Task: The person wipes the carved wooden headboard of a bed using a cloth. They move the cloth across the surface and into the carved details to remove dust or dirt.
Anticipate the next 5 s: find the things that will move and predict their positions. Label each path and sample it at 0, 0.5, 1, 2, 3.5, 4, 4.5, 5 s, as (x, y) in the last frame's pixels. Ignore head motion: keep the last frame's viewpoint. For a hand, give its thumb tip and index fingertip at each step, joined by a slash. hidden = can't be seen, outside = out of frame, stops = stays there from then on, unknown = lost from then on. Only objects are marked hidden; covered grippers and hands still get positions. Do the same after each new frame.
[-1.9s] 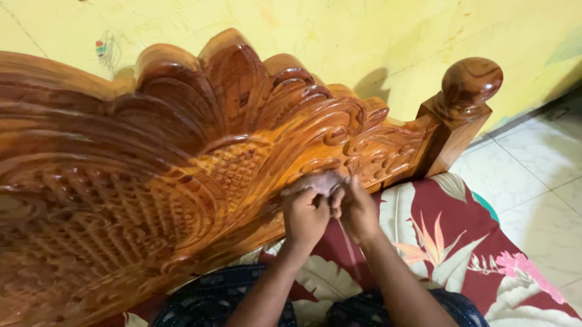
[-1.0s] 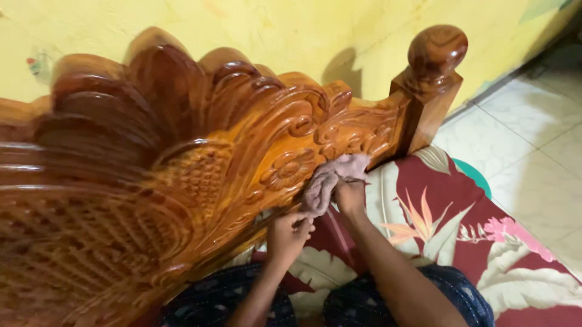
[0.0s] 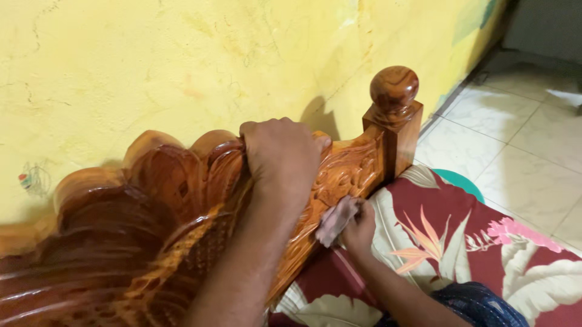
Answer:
pinkish-gray cloth: (337, 219) (357, 205) (353, 195) (338, 187) (388, 173) (379, 189) (373, 188) (362, 172)
right hand: (348, 210)/(347, 204) (345, 204)/(342, 192) (348, 201)/(352, 185) (321, 206)/(348, 168) (386, 169)/(380, 170) (357, 186)/(354, 180) (352, 199)/(365, 204) (341, 198)/(357, 163)

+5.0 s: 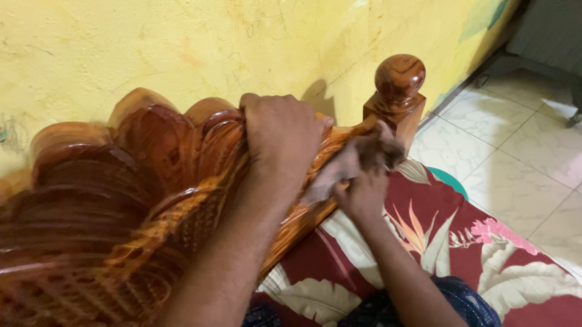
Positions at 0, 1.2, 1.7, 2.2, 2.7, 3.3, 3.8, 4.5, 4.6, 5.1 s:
pinkish-gray cloth: (359, 159) (345, 162) (355, 160) (357, 156) (385, 160) (379, 159) (377, 167) (381, 163) (378, 157) (380, 166)
left hand: (328, 122)/(283, 139) (327, 126)/(282, 145) (328, 128)/(286, 137) (329, 132)/(287, 144) (333, 127)/(286, 142) (331, 127)/(284, 145) (327, 123)/(284, 138) (318, 113)/(290, 132) stops
right hand: (335, 184)/(355, 150) (311, 188)/(336, 151) (293, 216)/(315, 169) (316, 199)/(340, 156) (342, 169)/(369, 148) (348, 173)/(368, 149) (346, 179)/(367, 155) (352, 178)/(356, 163) (348, 180)/(351, 167) (354, 173)/(361, 164)

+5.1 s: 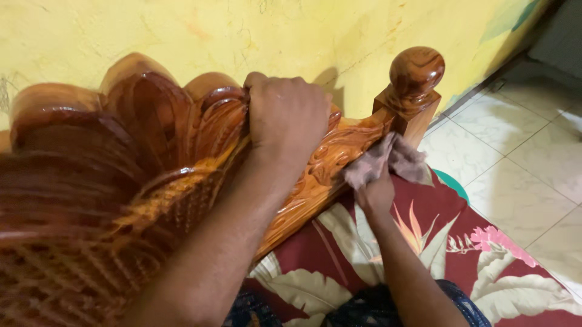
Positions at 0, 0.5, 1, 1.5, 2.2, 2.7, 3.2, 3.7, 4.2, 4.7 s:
pinkish-gray cloth: (387, 160) (374, 150) (341, 156) (353, 154) (365, 147) (386, 164) (387, 157) (351, 153) (375, 162) (382, 158)
right hand: (359, 165)/(367, 157) (347, 169)/(359, 149) (310, 197)/(322, 161) (325, 189)/(338, 162) (322, 180)/(345, 146) (365, 164)/(369, 159) (348, 166)/(369, 146) (307, 206)/(323, 162) (350, 166)/(361, 150) (359, 166)/(374, 155)

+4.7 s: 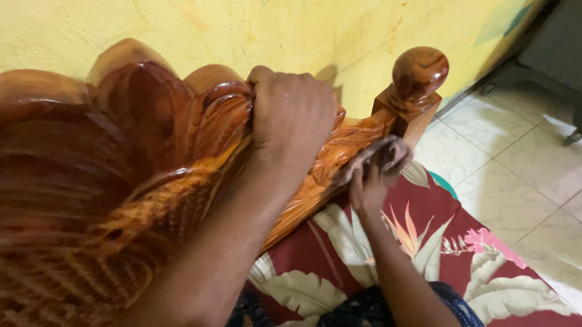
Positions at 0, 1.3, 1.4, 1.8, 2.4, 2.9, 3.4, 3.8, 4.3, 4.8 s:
pinkish-gray cloth: (380, 159) (387, 145) (393, 147) (359, 136) (373, 150) (387, 163) (399, 146) (373, 143) (381, 166) (372, 153)
left hand: (322, 94)/(300, 117) (325, 92)/(299, 114) (326, 94)/(299, 115) (318, 94)/(304, 107) (310, 95)/(303, 104) (312, 95)/(303, 110) (313, 96)/(301, 109) (313, 94)/(301, 106) stops
right hand: (358, 167)/(372, 156) (359, 159)/(362, 156) (358, 159)/(373, 149) (310, 193)/(330, 154) (345, 169)/(361, 143) (354, 165)/(377, 152) (348, 164)/(371, 139) (344, 170)/(376, 139) (349, 167)/(371, 156) (340, 167)/(360, 146)

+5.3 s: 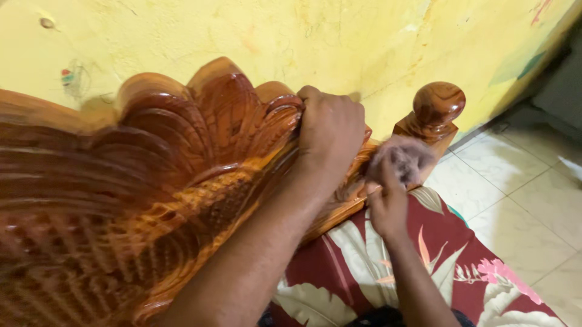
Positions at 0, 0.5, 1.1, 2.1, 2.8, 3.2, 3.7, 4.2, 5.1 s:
pinkish-gray cloth: (400, 160) (415, 175) (408, 170) (404, 174) (396, 192) (383, 168) (396, 183) (407, 169) (415, 169)
right hand: (369, 185)/(384, 160) (377, 181)/(400, 167) (374, 176)/(396, 160) (377, 169)/(397, 158) (377, 185)/(393, 175) (341, 189)/(357, 169) (391, 174)/(394, 171) (369, 175)/(391, 157) (381, 180)/(398, 164)

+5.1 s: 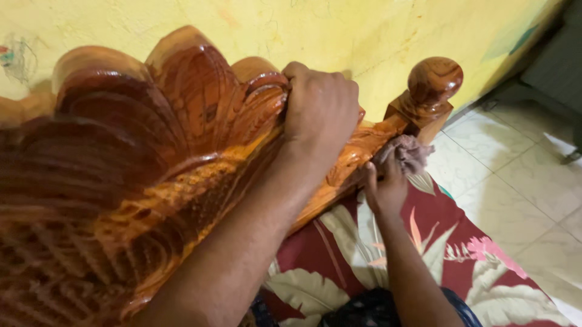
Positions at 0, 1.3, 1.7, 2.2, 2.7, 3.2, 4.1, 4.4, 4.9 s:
pinkish-gray cloth: (406, 154) (352, 168) (344, 168) (363, 156) (340, 177) (346, 170) (357, 167) (382, 162) (372, 162)
left hand: (341, 92)/(328, 104) (337, 93)/(327, 103) (336, 89)/(323, 101) (341, 91)/(328, 101) (342, 92)/(332, 100) (342, 89)/(329, 106) (344, 92)/(331, 108) (341, 96)/(331, 109) (365, 94)/(330, 106)
right hand: (372, 166)/(389, 150) (310, 198)/(320, 181) (296, 211)/(315, 182) (303, 212)/(314, 176) (294, 216)/(311, 180) (315, 198)/(321, 172) (327, 187)/(347, 165) (352, 175)/(362, 159) (340, 179)/(350, 164)

